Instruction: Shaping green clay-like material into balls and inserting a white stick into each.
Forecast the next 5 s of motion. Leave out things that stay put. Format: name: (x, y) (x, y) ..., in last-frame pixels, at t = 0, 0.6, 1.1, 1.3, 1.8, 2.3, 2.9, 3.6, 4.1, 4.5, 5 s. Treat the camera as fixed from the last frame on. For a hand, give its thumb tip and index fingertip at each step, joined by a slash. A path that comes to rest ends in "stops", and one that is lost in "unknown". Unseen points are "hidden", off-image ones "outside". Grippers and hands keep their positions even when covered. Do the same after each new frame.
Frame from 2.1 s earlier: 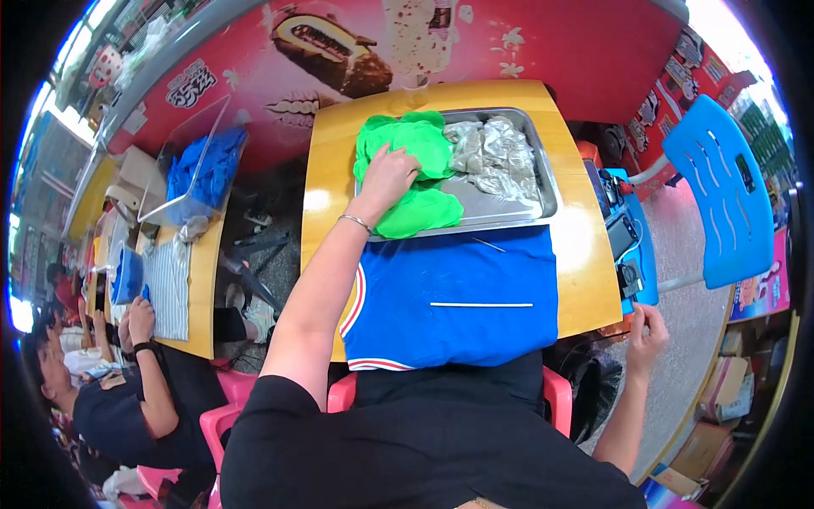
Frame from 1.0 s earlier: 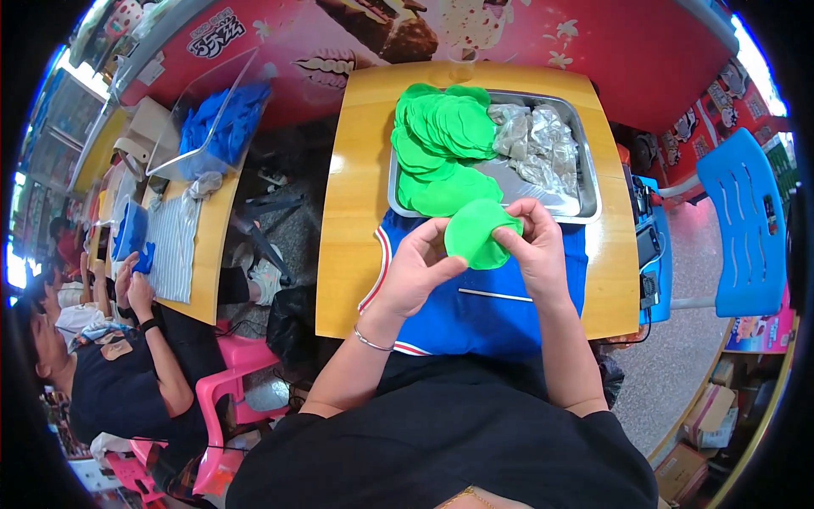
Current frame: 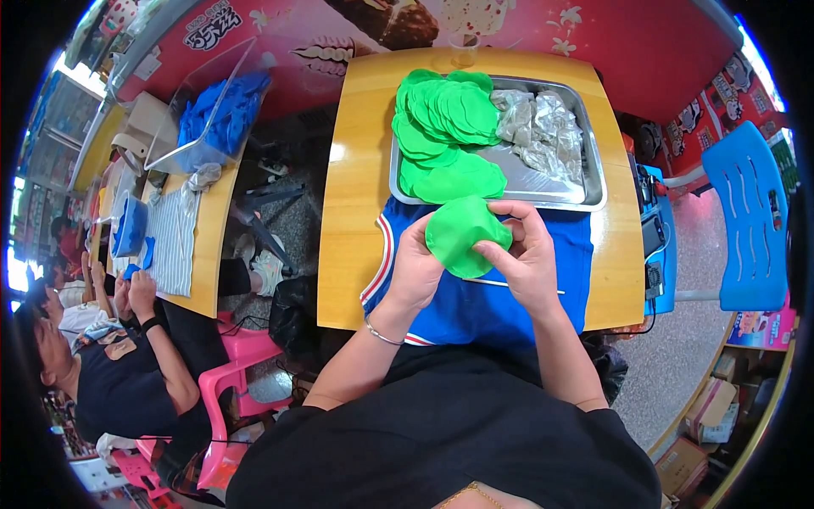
green fabric piece: (464, 235) (450, 259) (454, 253) (461, 241) (463, 232) (470, 218) (470, 211) (481, 233) (463, 249) (455, 235) (475, 248)
left hand: (470, 233)/(469, 210) (471, 264)/(451, 253) (473, 258)/(459, 246) (475, 250)/(461, 240) (475, 250)/(449, 233) (464, 232)/(460, 223) (473, 227)/(467, 225) (476, 232)/(479, 225) (462, 252)/(465, 258) (463, 245)/(455, 242) (472, 252)/(474, 250)
right hand: (482, 241)/(494, 206) (441, 295)/(461, 257) (465, 278)/(469, 249) (468, 270)/(474, 245) (476, 248)/(479, 237) (477, 238)/(481, 223) (484, 216)/(492, 197) (492, 248)/(491, 226) (483, 248)/(482, 229) (472, 245)/(476, 233) (491, 235)/(496, 220)

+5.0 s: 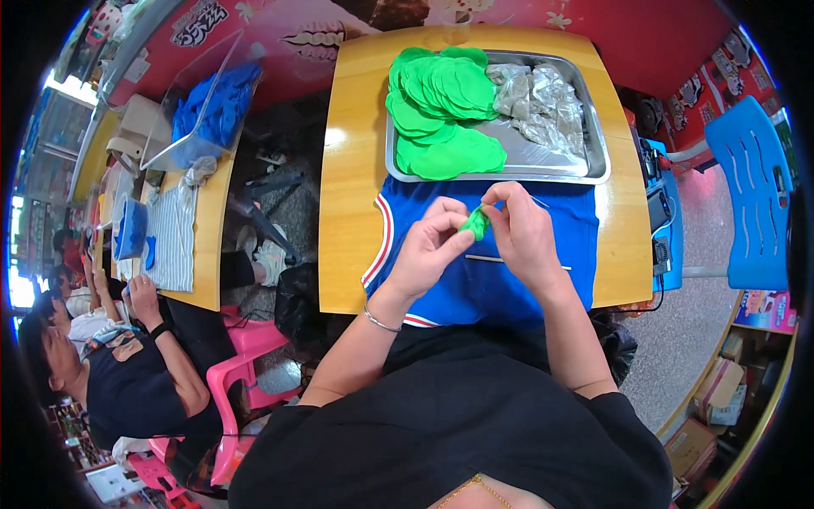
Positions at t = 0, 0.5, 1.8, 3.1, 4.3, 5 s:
green fabric piece: (476, 224) (465, 239) (465, 236) (461, 230) (458, 240) (472, 223)
left hand: (473, 229)/(476, 227) (450, 231)/(462, 230) (463, 246)/(471, 231) (443, 229)/(456, 220) (449, 247)/(454, 246) (458, 229)/(458, 216)
right hand: (492, 210)/(496, 194) (480, 223)/(484, 211) (480, 241)/(479, 219) (491, 211)/(489, 197) (478, 201)/(484, 211) (494, 208)/(499, 207)

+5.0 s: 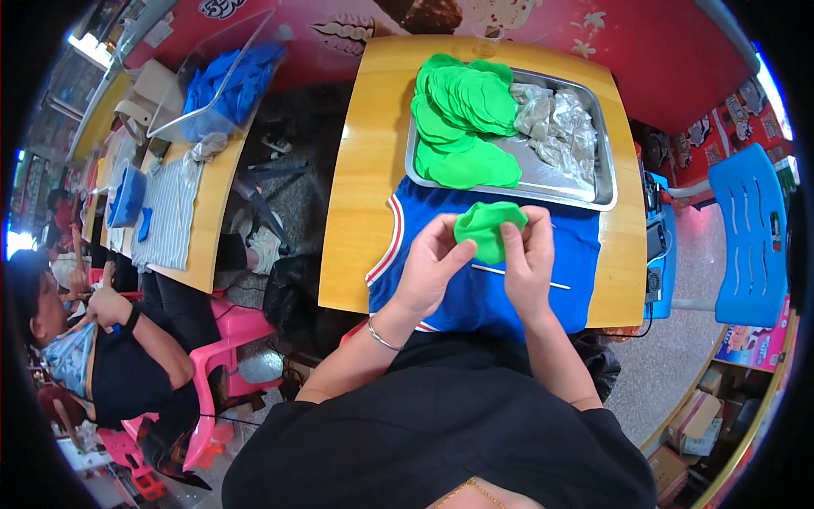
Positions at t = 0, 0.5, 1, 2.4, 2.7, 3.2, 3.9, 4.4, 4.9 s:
green fabric piece: (488, 230) (480, 252) (482, 288) (423, 241) (432, 241) (451, 259) (451, 253) (464, 252) (476, 255)
thin white stick: (497, 271) (497, 271) (497, 271) (513, 248) (483, 259) hidden hidden hidden hidden
left hand: (476, 235)/(475, 223) (483, 248)/(475, 240) (481, 271)/(472, 262) (410, 219)/(422, 217) (419, 220)/(435, 216) (438, 237)/(472, 227) (422, 233)/(466, 213) (404, 218)/(450, 184) (454, 246)/(455, 232)
right hand: (511, 219)/(515, 218) (500, 238)/(514, 235) (483, 247)/(497, 253) (523, 268)/(531, 264) (510, 272)/(518, 264) (483, 274)/(486, 267) (493, 273)/(495, 265) (494, 263)/(496, 257) (490, 271)/(491, 261)

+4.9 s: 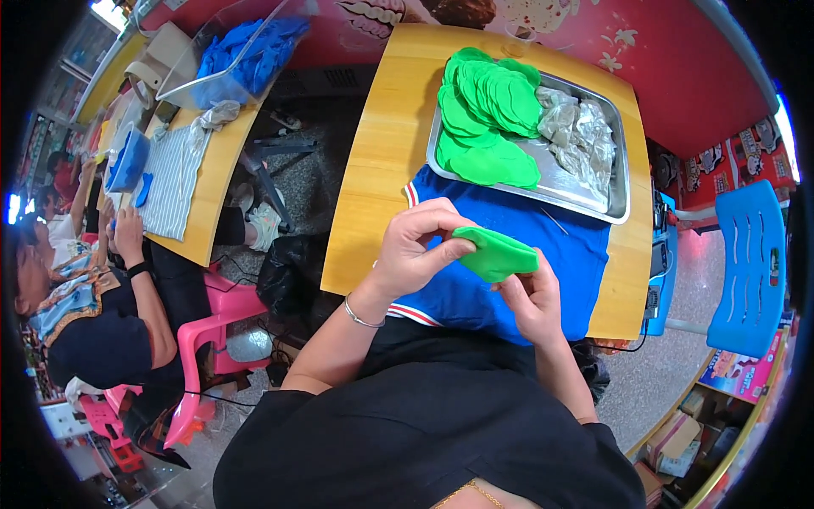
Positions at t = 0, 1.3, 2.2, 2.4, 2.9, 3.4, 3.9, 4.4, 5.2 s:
green fabric piece: (495, 255) (487, 253) (461, 225) (427, 228) (418, 223) (408, 223) stops
green fabric piece: hidden hidden hidden hidden (506, 157) (499, 180) (488, 205) (497, 200) (521, 196)
thin white stick: hidden hidden (504, 247) (509, 249) (521, 264) stops
left hand: (475, 243)/(477, 229) (485, 246)/(490, 234) (444, 187)/(462, 195) (421, 202)/(425, 210) (414, 207)/(408, 194) (467, 199)/(464, 187) (488, 198)/(470, 167) (506, 225)/(491, 206) (513, 211)/(510, 209)
right hand: (504, 272)/(506, 262) (504, 270)/(499, 258) (518, 260)/(516, 251) (532, 264)/(533, 253) (490, 187)/(489, 173) (528, 166)/(524, 154) (515, 212)/(513, 201) (507, 228)/(516, 225) (525, 212)/(534, 211)

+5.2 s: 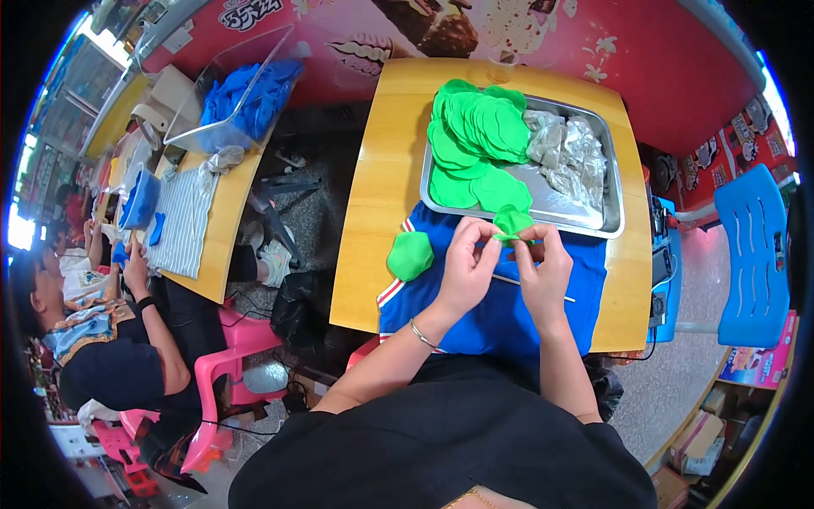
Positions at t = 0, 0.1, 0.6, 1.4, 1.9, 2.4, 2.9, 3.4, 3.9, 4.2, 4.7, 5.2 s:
green fabric piece: (511, 223) (509, 229) (508, 236) (522, 232) (516, 230) (524, 241) (524, 246) (534, 249) (523, 253) (533, 257) (523, 251) (530, 262)
left hand: (505, 238)/(502, 237) (513, 244)/(506, 240) (502, 240)/(496, 233) (523, 247)/(513, 245) (510, 231)/(509, 219) (531, 250)/(528, 244) (523, 237)/(523, 231) (530, 251)/(531, 250) (517, 246)/(515, 234) (523, 256)/(525, 255) (515, 246)/(518, 248) (522, 258)/(524, 266)
right hand: (517, 237)/(526, 236) (520, 238)/(527, 236) (515, 244)/(523, 242) (534, 230)/(535, 217) (524, 241)/(529, 222) (539, 231)/(539, 220) (534, 250)/(543, 233) (543, 235)/(547, 227) (534, 252)/(539, 239) (541, 242)/(544, 236) (542, 245)/(543, 238) (547, 242)/(552, 242)

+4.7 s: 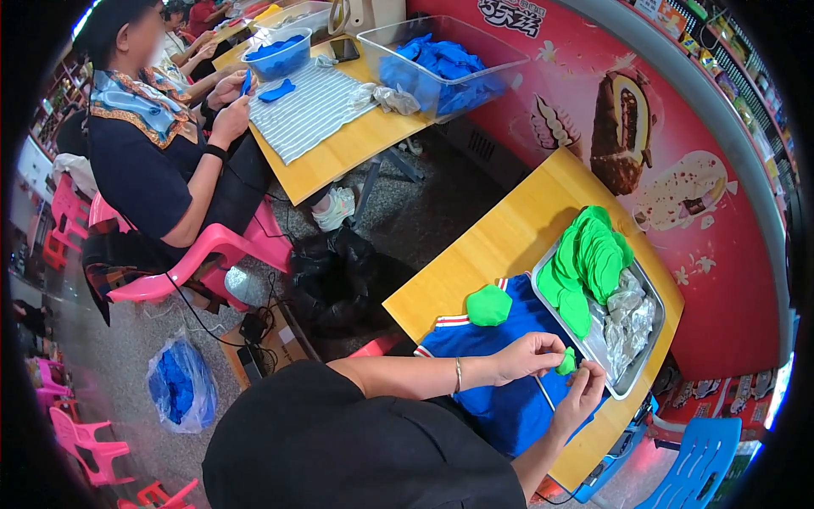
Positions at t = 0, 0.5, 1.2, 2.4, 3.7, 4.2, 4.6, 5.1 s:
green fabric piece: (566, 363) (566, 374) (565, 372) (561, 365) (557, 377) (555, 366) (545, 368) (550, 357)
left hand: (567, 356)/(566, 359) (569, 368)/(565, 374) (562, 359)/(565, 368) (546, 382)/(557, 368) (562, 363)/(561, 360) (558, 348)/(557, 345) (559, 345)/(556, 347) (556, 325)/(556, 332)
right hand: (578, 368)/(583, 364) (583, 369)/(586, 371) (588, 370)/(581, 375) (571, 365)/(572, 366) (571, 367)/(580, 361) (590, 377)/(598, 377) (560, 367)/(568, 368) (547, 382)/(569, 378)

